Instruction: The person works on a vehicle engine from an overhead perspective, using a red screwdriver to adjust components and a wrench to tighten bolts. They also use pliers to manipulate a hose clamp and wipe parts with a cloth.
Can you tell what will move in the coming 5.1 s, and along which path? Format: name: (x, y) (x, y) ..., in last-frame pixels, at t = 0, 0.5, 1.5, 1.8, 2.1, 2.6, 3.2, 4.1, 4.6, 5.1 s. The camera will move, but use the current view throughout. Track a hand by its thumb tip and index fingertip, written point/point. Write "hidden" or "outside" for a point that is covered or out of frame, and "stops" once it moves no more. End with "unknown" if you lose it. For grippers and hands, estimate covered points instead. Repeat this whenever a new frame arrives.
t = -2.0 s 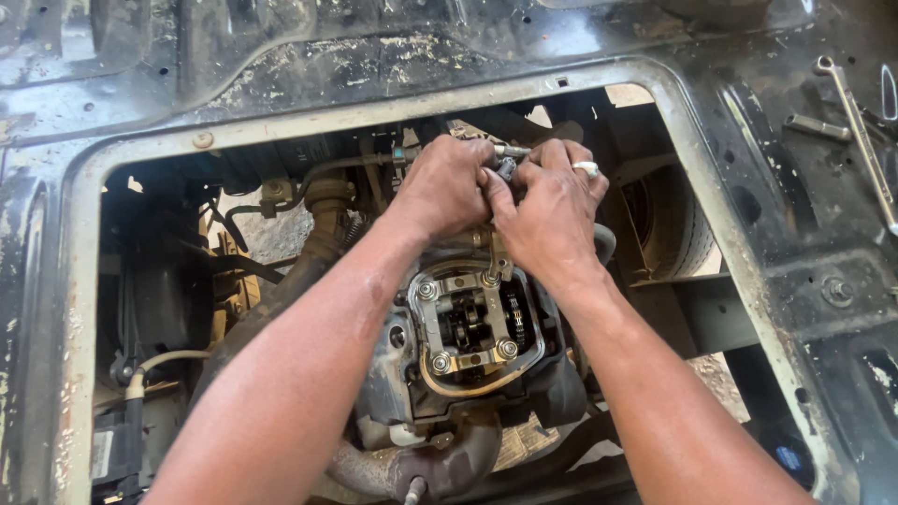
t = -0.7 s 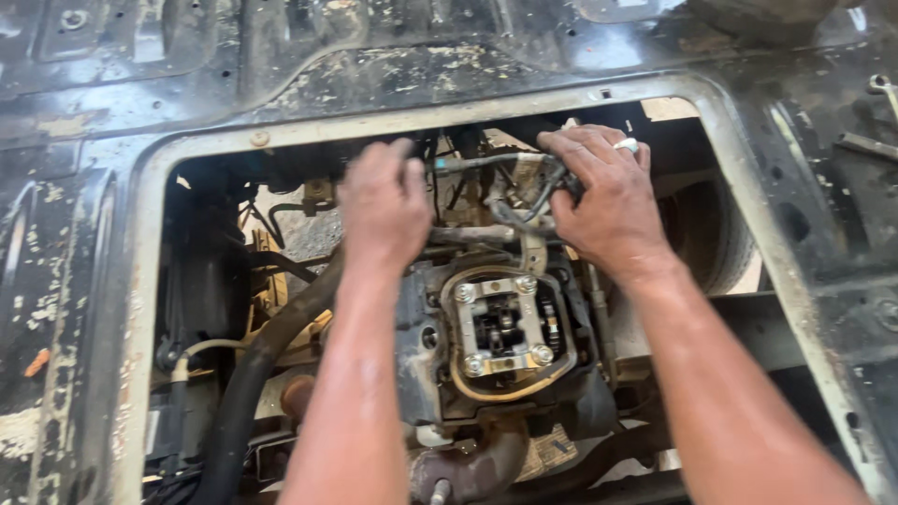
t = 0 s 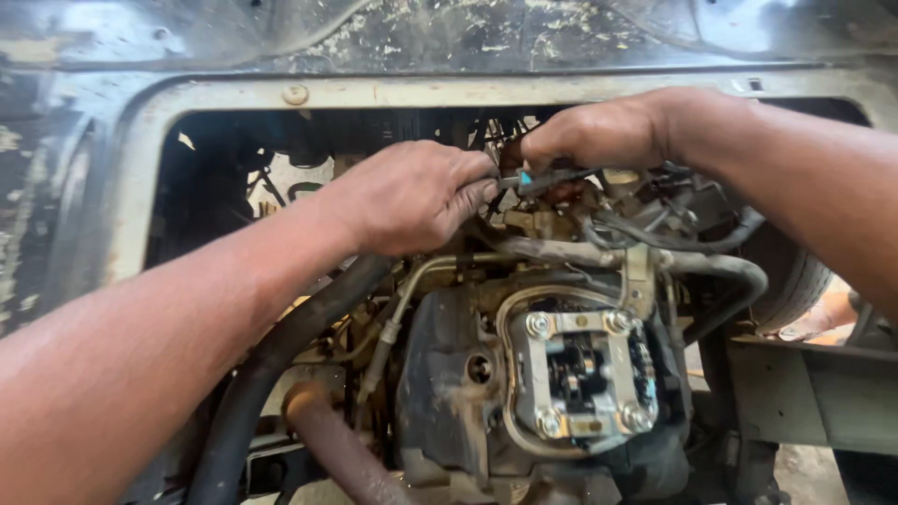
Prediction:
fuel hose with blue connector and white tag: (556, 177) (485, 158) (493, 146) (504, 145) (514, 144) (531, 142) (646, 184) stops
left hand: (494, 194)/(473, 193) (490, 181)/(470, 202) (492, 188)/(467, 211) (460, 265)/(436, 284) (445, 236)/(459, 202) (383, 173)/(402, 152) (407, 190)/(386, 155) outside unknown
right hand: (545, 166)/(546, 184) (512, 198)/(522, 213) (522, 204)/(538, 231) (557, 229)/(544, 233) (550, 180)/(576, 225) (529, 199)/(531, 133) (665, 391)/(691, 331) (708, 346)/(807, 275) (695, 348)/(764, 280) (694, 354)/(756, 293)

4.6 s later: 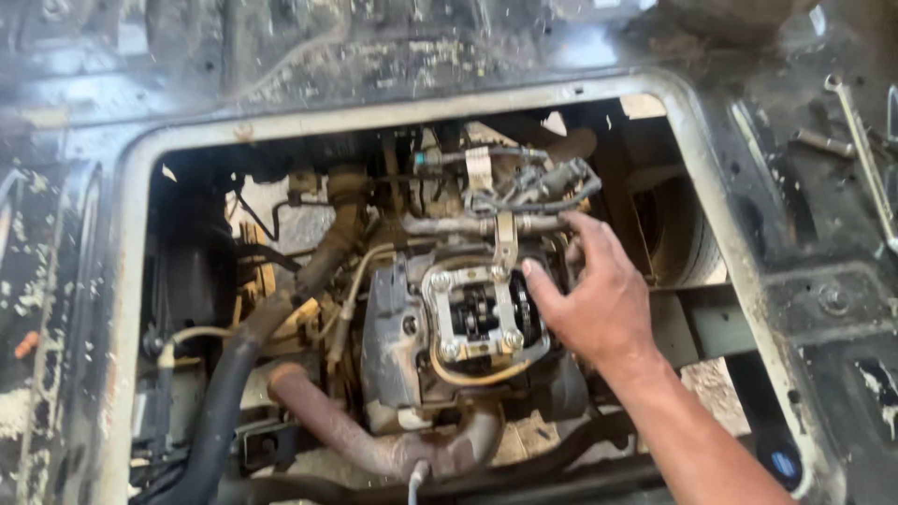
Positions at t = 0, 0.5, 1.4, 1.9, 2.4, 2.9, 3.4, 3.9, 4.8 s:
red-handled pliers: hidden hidden (380, 226) (383, 219) (386, 217) stops
right hand: (531, 266)/(567, 216) (534, 271)/(567, 226) (528, 274)/(546, 238) (525, 274)/(545, 239) (524, 274)/(546, 241) (526, 276)/(545, 249) (527, 272)/(546, 243) (528, 272)/(545, 242) (528, 275)/(555, 239)

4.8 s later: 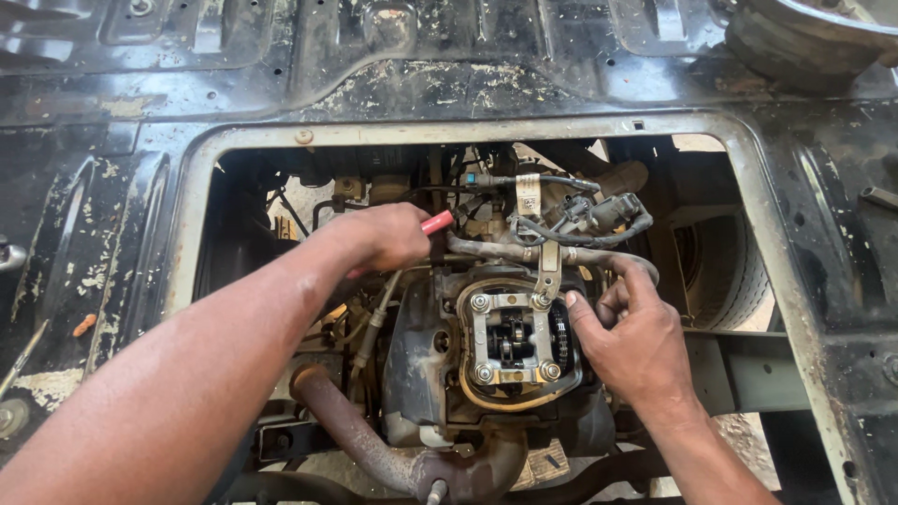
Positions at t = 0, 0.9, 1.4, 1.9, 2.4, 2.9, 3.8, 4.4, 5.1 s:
red-handled pliers: (436, 222) (210, 274) (35, 349) (1, 365) stops
left hand: (404, 248)/(420, 233) (220, 328)/(193, 304) (67, 395)/(10, 400) (445, 215)/(443, 203) (516, 186)/(495, 180) (536, 170)/(512, 166) (522, 150)/(508, 146) (512, 194)/(494, 192) (526, 190)/(506, 189)
right hand: (573, 299)/(604, 264) (578, 295)/(613, 262) (578, 292)/(613, 256) (575, 295)/(605, 262) (572, 296)/(597, 262) (568, 295)/(602, 262) (556, 305)/(588, 264) stops

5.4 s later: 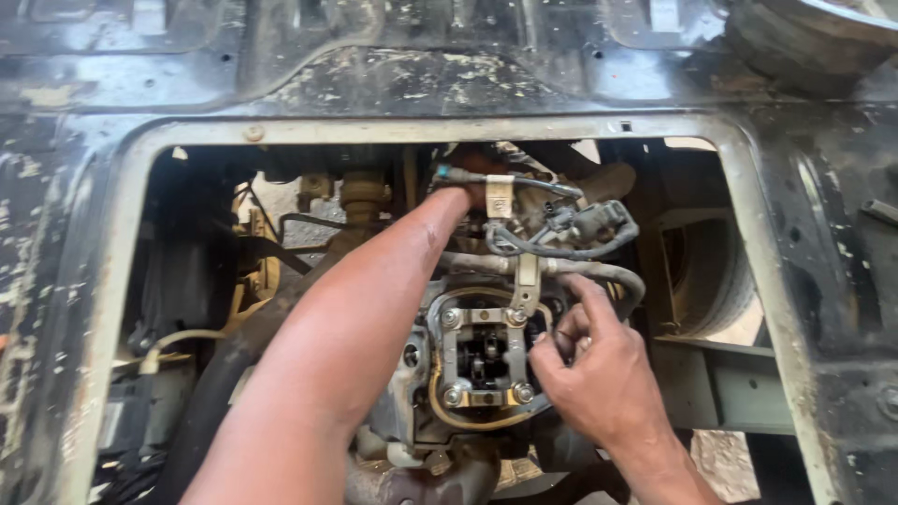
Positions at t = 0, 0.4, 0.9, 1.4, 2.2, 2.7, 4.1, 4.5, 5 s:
left hand: (512, 179)/(497, 177) (513, 152)/(505, 154) (495, 181)/(491, 182) (477, 171)/(469, 183) (169, 227)/(217, 220) (412, 289)/(401, 259) (428, 260)/(411, 270) (429, 256)/(412, 265) (437, 256)/(427, 270)
right hand: (545, 339)/(568, 274) (539, 337)/(571, 272) (543, 338)/(577, 273) (536, 340)/(568, 266) (547, 338)/(588, 267) (553, 337)/(593, 266) (370, 473)/(356, 428) (404, 433)/(396, 388) (678, 249)/(664, 215)

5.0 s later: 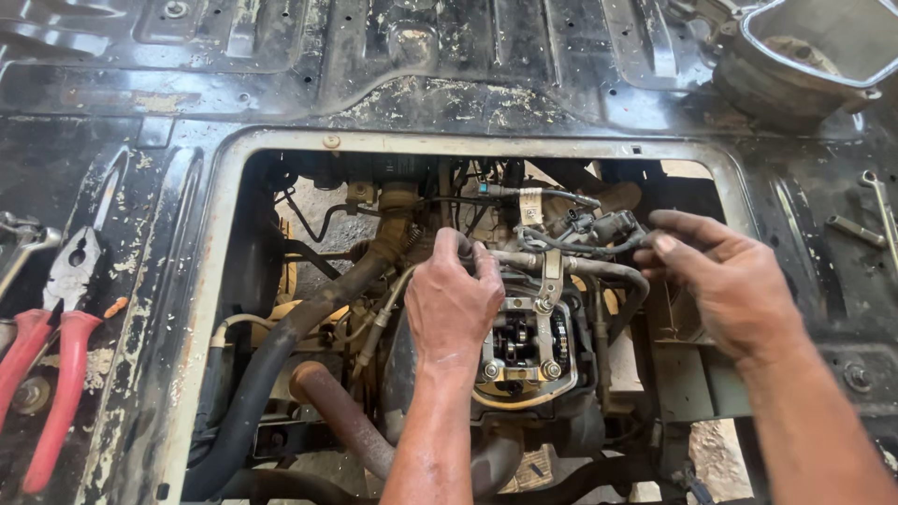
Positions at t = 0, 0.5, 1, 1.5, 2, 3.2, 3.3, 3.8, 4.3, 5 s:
left hand: (480, 247)/(470, 259) (481, 248)/(468, 257) (480, 256)/(474, 266) (485, 252)/(473, 261) (482, 254)/(474, 263) (485, 255)/(475, 262) (484, 252)/(475, 260) (487, 243)/(477, 242) (480, 252)/(467, 262) (485, 245)/(475, 252)
right hand: (663, 242)/(652, 220) (657, 207)/(658, 196) (602, 187)/(598, 172) (606, 198)/(591, 187) (581, 181)/(579, 175) (586, 181)/(588, 189) (592, 184)/(591, 193) (450, 268)/(436, 258) (79, 367)/(84, 351) (618, 262)/(634, 239)

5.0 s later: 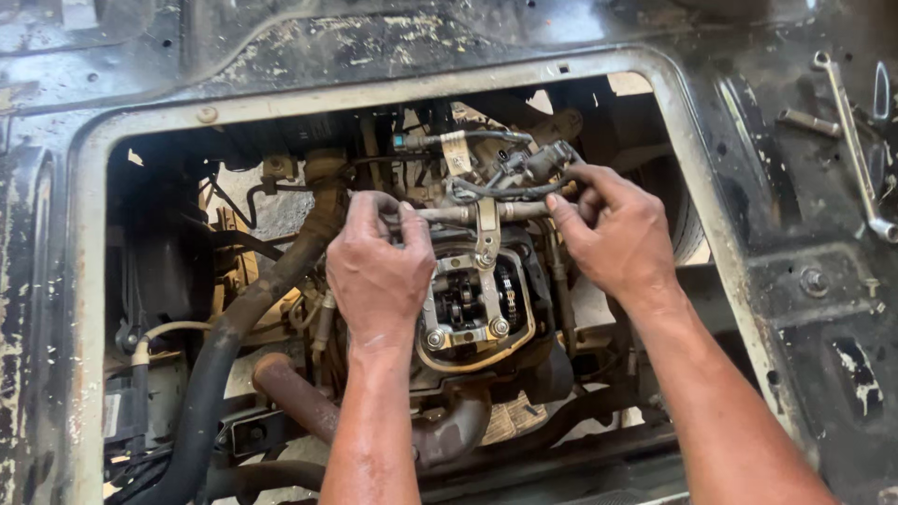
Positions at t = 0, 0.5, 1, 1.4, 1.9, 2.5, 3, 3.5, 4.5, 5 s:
left hand: (406, 207)/(397, 215) (410, 208)/(401, 221) (365, 194)/(374, 208) (283, 204)/(349, 209) (279, 202)/(347, 211) (291, 196)/(356, 213) (295, 200)/(358, 218) (280, 201)/(341, 216) (255, 216)/(322, 217) (239, 220)/(326, 216)
right hand: (559, 200)/(575, 173) (569, 182)/(657, 118) (560, 209)/(602, 135) (553, 203)/(572, 157) (550, 207)/(571, 165) (549, 212)/(562, 174) (538, 217)/(545, 178) (492, 279)/(494, 201) (536, 222)/(551, 206) (520, 231)/(534, 215)

